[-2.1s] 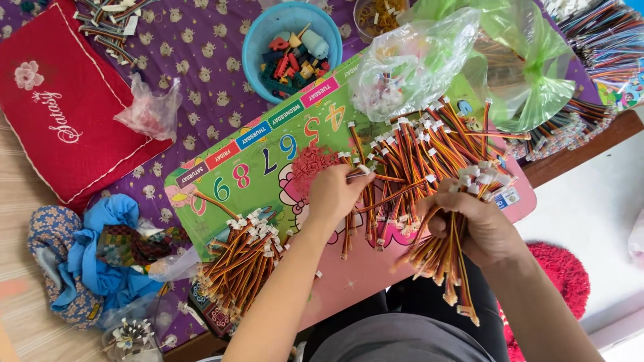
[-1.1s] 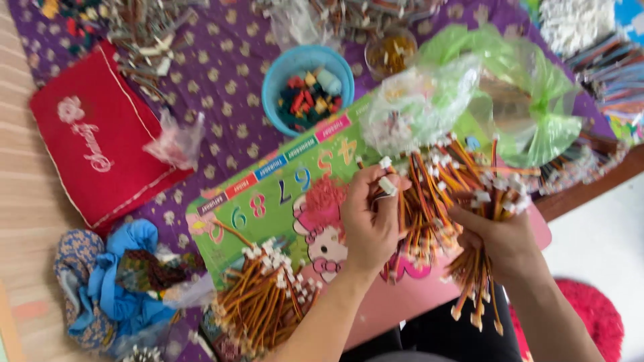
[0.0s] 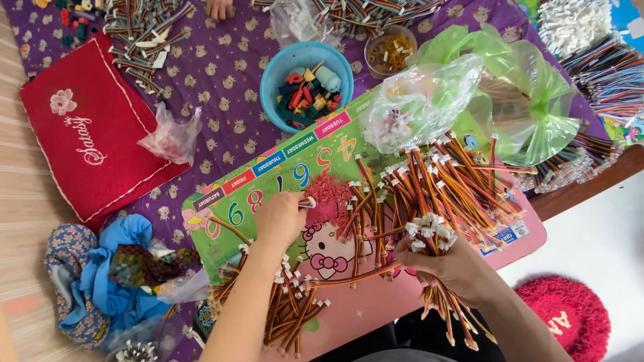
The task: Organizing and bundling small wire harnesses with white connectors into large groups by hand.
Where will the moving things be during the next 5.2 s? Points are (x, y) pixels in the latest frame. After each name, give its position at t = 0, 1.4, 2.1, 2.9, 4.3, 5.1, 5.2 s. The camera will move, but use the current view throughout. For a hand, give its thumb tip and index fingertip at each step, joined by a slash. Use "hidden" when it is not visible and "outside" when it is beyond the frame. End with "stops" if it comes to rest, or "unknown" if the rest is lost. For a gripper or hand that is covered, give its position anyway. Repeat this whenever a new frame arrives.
bundle of orange wire harnesses with white connectors: (436, 263) (424, 258) (433, 262) (446, 229) (445, 261) (492, 256) (483, 256)
short gray cable with wide white connector: (306, 203) (364, 259) (372, 258) (247, 71) (419, 293) (411, 252) (414, 271)
single orange wire harness: (357, 279) hidden hidden (366, 234) hidden hidden hidden
left hand: (305, 208)/(308, 208) (344, 257)/(374, 233) (377, 260)/(383, 245) (250, 88)/(255, 79) (438, 302)/(415, 305) (404, 252)/(404, 243) (413, 264)/(407, 262)
right hand: (395, 259)/(400, 256) (375, 248)/(382, 244) (385, 255)/(385, 256) (404, 223)/(412, 230) (429, 240)/(444, 206) (465, 227)/(460, 222) (449, 236)/(446, 233)

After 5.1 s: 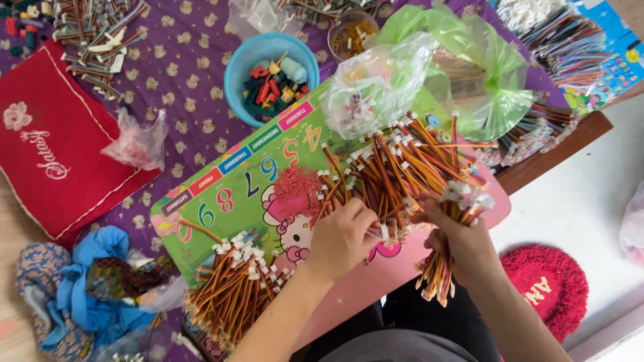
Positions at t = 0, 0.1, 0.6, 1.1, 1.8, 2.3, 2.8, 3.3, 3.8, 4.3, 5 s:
bundle of orange wire harnesses with white connectors: (452, 229) (444, 229) (414, 245) (380, 238) (371, 234) (378, 239) (392, 238) (397, 238) (423, 227) (419, 211) (390, 250)
short gray cable with wide white connector: (379, 233) (382, 251) (287, 217) (302, 218) (307, 239) (324, 244) (337, 243) (314, 204) (188, 95) (327, 143) (288, 222)
single orange wire harness: hidden hidden (362, 286) (322, 256) hidden hidden hidden hidden hidden hidden hidden
left hand: (373, 234)/(372, 225) (381, 244)/(375, 244) (286, 227)/(283, 226) (301, 226)/(299, 221) (329, 238)/(336, 224) (325, 238)/(341, 226) (336, 242)/(346, 226) (322, 216)/(322, 201) (212, 120)/(206, 112) (335, 151)/(332, 156) (282, 234)/(285, 231)
right hand: (426, 204)/(422, 199) (411, 214)/(409, 211) (379, 248)/(383, 242) (343, 233)/(347, 233) (335, 234)/(340, 226) (336, 236)/(341, 230) (354, 237)/(359, 239) (364, 233)/(371, 233) (398, 210)/(415, 216) (387, 196)/(382, 192) (357, 258)/(355, 255)

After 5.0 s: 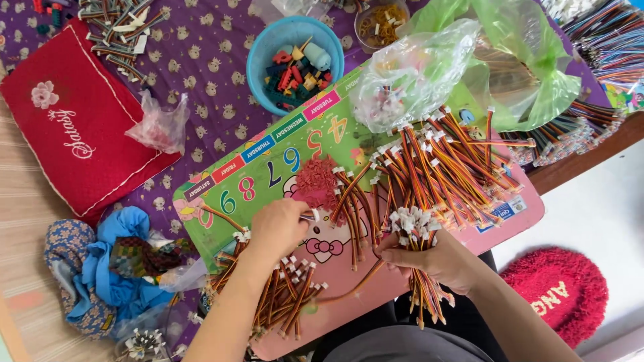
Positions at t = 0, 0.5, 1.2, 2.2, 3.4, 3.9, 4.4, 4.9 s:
bundle of orange wire harnesses with white connectors: (419, 251) (406, 250) (409, 240) (422, 240) (468, 215) (458, 205) (475, 211) (402, 218)
short gray cable with wide white connector: (311, 215) (321, 221) (353, 235) (364, 248) (361, 174) (395, 222) (329, 150) (364, 206)
single orange wire harness: hidden hidden hidden hidden (398, 189) (398, 214) (398, 239) hidden
left hand: (305, 227)/(307, 224) (317, 230)/(319, 224) (352, 240)/(363, 224) (386, 272)/(383, 228) (375, 167)/(378, 164) (402, 233)/(418, 176) (329, 156)/(325, 157) (359, 209)/(368, 197)
right hand: (384, 257)/(381, 254) (369, 252)/(366, 249) (371, 241)/(372, 229) (383, 237)/(384, 236) (432, 196)/(430, 188) (419, 205)/(426, 200) (427, 208)/(424, 206) (370, 204)/(370, 203)

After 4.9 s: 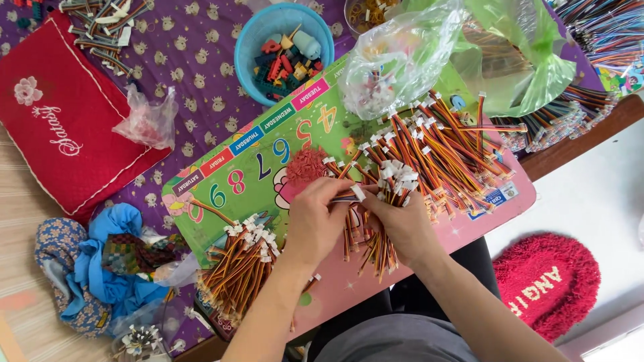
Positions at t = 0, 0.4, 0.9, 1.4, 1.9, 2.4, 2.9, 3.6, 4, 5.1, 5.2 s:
bundle of orange wire harnesses with white connectors: (390, 206) (398, 212) (407, 218) (409, 221) (426, 222) (431, 194) (406, 214) (363, 201) (379, 205) (394, 215) (401, 209)
short gray cable with wide white connector: (351, 195) (348, 206) (349, 221) (357, 224) (326, 190) (338, 181) (303, 175) (307, 183) (335, 205) (338, 229) (341, 220)
single orange wire harness: hidden hidden hidden hidden hidden hidden (348, 251) (319, 226) hidden hidden hidden
left hand: (347, 198)/(356, 186) (357, 215)/(360, 200) (352, 219)/(362, 207) (353, 227)/(362, 209) (352, 213)/(345, 193) (344, 192)/(333, 190) (304, 180)/(305, 177) (316, 196)/(318, 189) (335, 204)/(342, 192) (353, 229)/(356, 206) (352, 258)/(355, 199)
right hand: (358, 193)/(358, 192) (362, 204)/(364, 200) (368, 216)/(368, 209) (371, 218)/(371, 214) (394, 214)/(398, 214) (398, 173)/(402, 177) (364, 210)/(368, 207) (328, 195)/(330, 195) (342, 198)/(346, 197) (356, 217)/(357, 215) (361, 213)/(362, 213)

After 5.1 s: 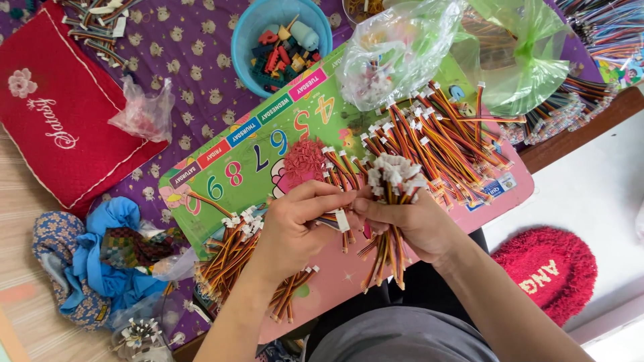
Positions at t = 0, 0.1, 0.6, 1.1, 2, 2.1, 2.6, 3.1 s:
bundle of orange wire harnesses with white connectors: (392, 206) (400, 200) (407, 208) (440, 189) (413, 205) (409, 207) (400, 209) (393, 209)
short gray cable with wide white connector: (336, 220) (339, 211) (361, 210) (351, 158) (298, 191) (306, 192) (309, 194) (313, 185)
single orange wire harness: hidden hidden hidden (379, 185) (340, 239) (340, 239) (334, 234) (330, 234)
left hand: (352, 220)/(355, 197) (350, 248)/(353, 190) (361, 212)/(362, 196) (369, 162)/(363, 165) (294, 199)/(297, 193) (299, 200)/(302, 194) (299, 198)/(298, 193) (304, 188)/(308, 183)
right hand: (354, 208)/(356, 206) (360, 204)/(361, 204) (362, 209)/(364, 209) (408, 181)/(418, 175) (379, 206)/(377, 198) (374, 208)/(370, 200) (362, 204)/(361, 200) (358, 207)/(359, 204)

